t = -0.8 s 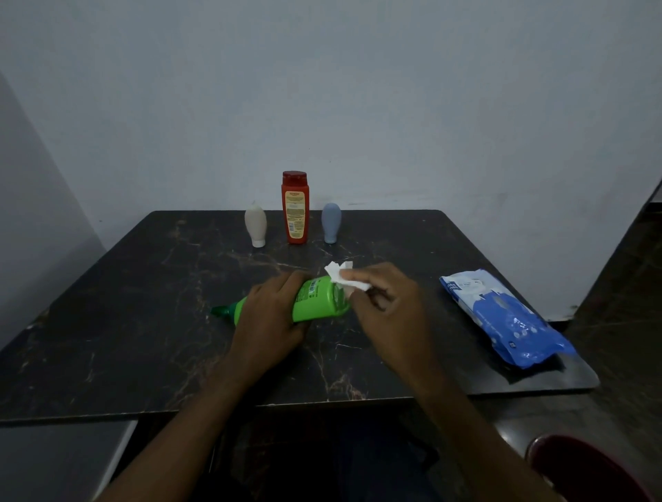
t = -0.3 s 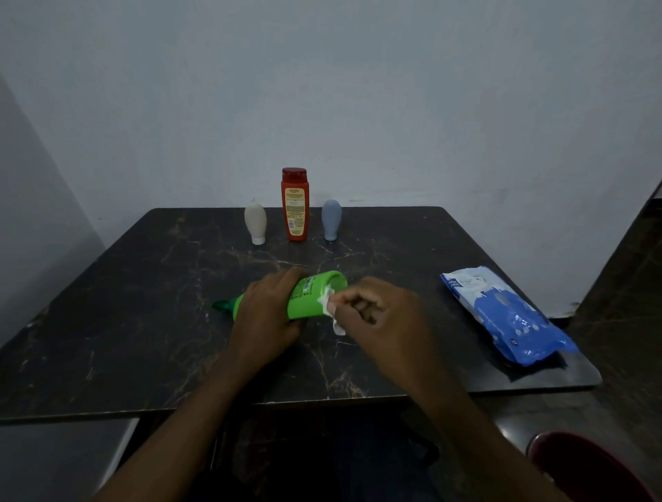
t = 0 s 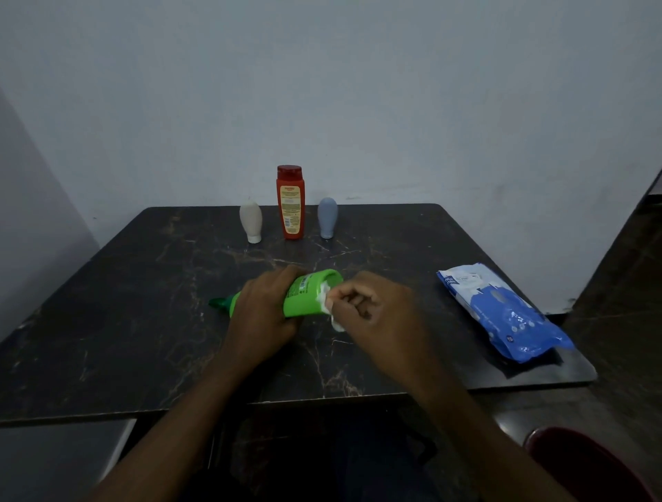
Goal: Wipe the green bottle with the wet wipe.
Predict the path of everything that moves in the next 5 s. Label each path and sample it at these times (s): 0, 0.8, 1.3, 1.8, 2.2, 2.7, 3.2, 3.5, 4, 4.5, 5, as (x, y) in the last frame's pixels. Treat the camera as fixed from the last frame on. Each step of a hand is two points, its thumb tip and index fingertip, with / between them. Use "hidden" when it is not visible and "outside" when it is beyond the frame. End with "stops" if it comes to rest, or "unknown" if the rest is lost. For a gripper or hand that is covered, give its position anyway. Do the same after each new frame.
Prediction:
green pump bottle: (290, 296) (296, 302) (296, 307) (295, 307) (297, 313) (311, 294) (364, 253) (362, 252) (371, 216) (367, 202) (365, 194)
white wet wipe: (329, 304) (338, 304) (348, 291) (340, 291) (350, 324) (362, 291) (383, 275) (394, 267) (410, 254) (401, 253) (398, 254)
left hand: (307, 315)/(306, 276) (311, 324)/(313, 280) (314, 330)/(316, 286) (313, 329)/(317, 286) (308, 339)/(319, 292) (322, 322)/(344, 289) (350, 213)/(291, 168) (351, 213)/(359, 180) (382, 179)/(374, 171) (383, 166)/(376, 163) (381, 159)/(375, 155)
right hand: (332, 299)/(332, 298) (340, 300)/(342, 299) (352, 281)/(344, 270) (349, 287)/(340, 273) (354, 310)/(351, 306) (368, 287)/(357, 292) (388, 285)/(370, 281) (381, 284)/(361, 286) (418, 249)/(410, 251) (403, 252)/(402, 248) (400, 255)/(399, 248)

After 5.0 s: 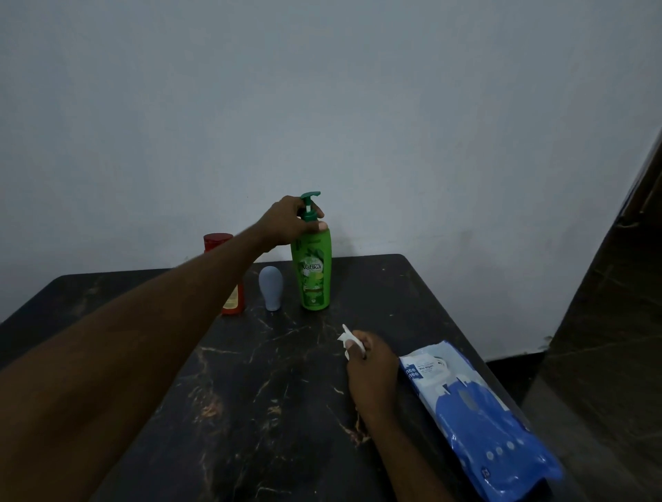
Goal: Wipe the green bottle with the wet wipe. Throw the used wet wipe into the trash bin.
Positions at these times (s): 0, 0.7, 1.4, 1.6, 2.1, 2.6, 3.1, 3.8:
white wet wipe: (350, 341) (351, 334) (415, 233) (475, 232) outside outside outside outside
left hand: (325, 225)/(320, 219) (321, 220)/(275, 193) (409, 235)/(406, 228) (464, 246)/(465, 233) (656, 360)/(659, 348) outside outside (656, 478)/(653, 473)
right hand: (352, 340)/(351, 331) (353, 335)/(354, 321) (417, 244)/(417, 231) (476, 249)/(481, 228) outside outside outside outside

